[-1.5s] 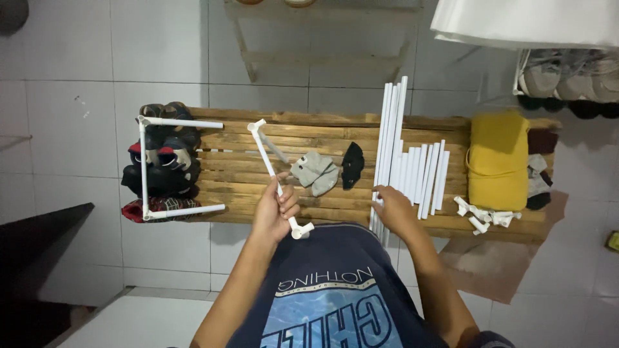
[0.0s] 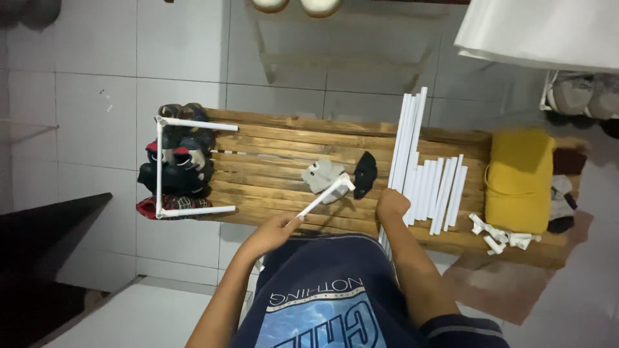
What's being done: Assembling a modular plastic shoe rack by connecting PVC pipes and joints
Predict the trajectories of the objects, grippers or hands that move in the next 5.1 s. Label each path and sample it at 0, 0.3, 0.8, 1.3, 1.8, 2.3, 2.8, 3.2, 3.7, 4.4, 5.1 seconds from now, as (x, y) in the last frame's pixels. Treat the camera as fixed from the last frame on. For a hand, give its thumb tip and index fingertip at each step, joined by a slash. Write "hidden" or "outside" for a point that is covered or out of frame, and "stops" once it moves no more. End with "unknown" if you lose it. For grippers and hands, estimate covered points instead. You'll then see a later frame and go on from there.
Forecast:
white pipe frame with corner joints: (317, 201) (325, 213) (340, 228) (359, 182) (350, 174) (340, 177) (342, 176) (345, 183) (347, 189) (342, 194) (336, 188)
long white pipe: hidden hidden (387, 190) (440, 233) (418, 198) (407, 194) (415, 198) stops
short white pipe: (458, 196) (458, 196) (458, 196) (458, 196) (458, 196) (458, 196) (458, 196) (451, 202) (320, 236) (307, 231) (281, 211)
left hand: (302, 219)/(306, 221) (310, 223)/(309, 232) (332, 227)/(323, 236) (353, 185)/(342, 191) (335, 164)/(330, 158) (314, 174)/(310, 171) (315, 168)/(311, 170) (314, 171)/(317, 176) (318, 174)/(322, 181) (315, 180)/(318, 184) (301, 181)/(299, 175)
right hand: (390, 199)/(387, 202) (390, 199)/(388, 202) (387, 203)/(391, 202) (418, 262)/(419, 269) (413, 226)/(417, 229) (410, 208)/(413, 211) (448, 207)/(454, 205) (437, 218)/(450, 213) (322, 252)/(323, 238) (306, 241)/(311, 228) (358, 237)/(370, 234)

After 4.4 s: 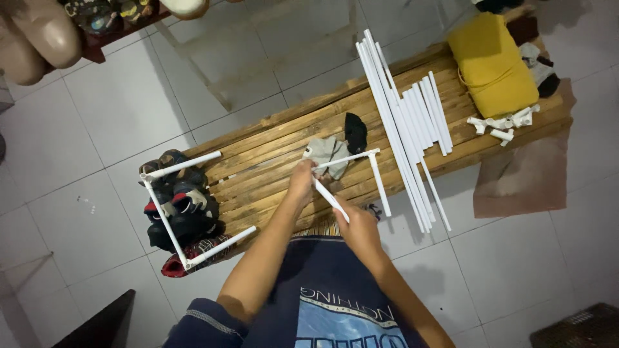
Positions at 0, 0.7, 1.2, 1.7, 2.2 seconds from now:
white pipe frame with corner joints: (344, 159) (336, 160) (332, 162) (330, 156) (322, 134)
short white pipe: (332, 201) (298, 206) (301, 206) (305, 205) (304, 185)
left hand: (314, 160)/(319, 163) (302, 169)/(297, 166) (303, 173)/(297, 170) (305, 166)/(300, 169) (294, 150)/(287, 153)
right hand: (335, 210)/(333, 198) (379, 193)/(388, 185) (379, 193)/(384, 189) (380, 181)/(383, 168) (378, 147)/(378, 138)

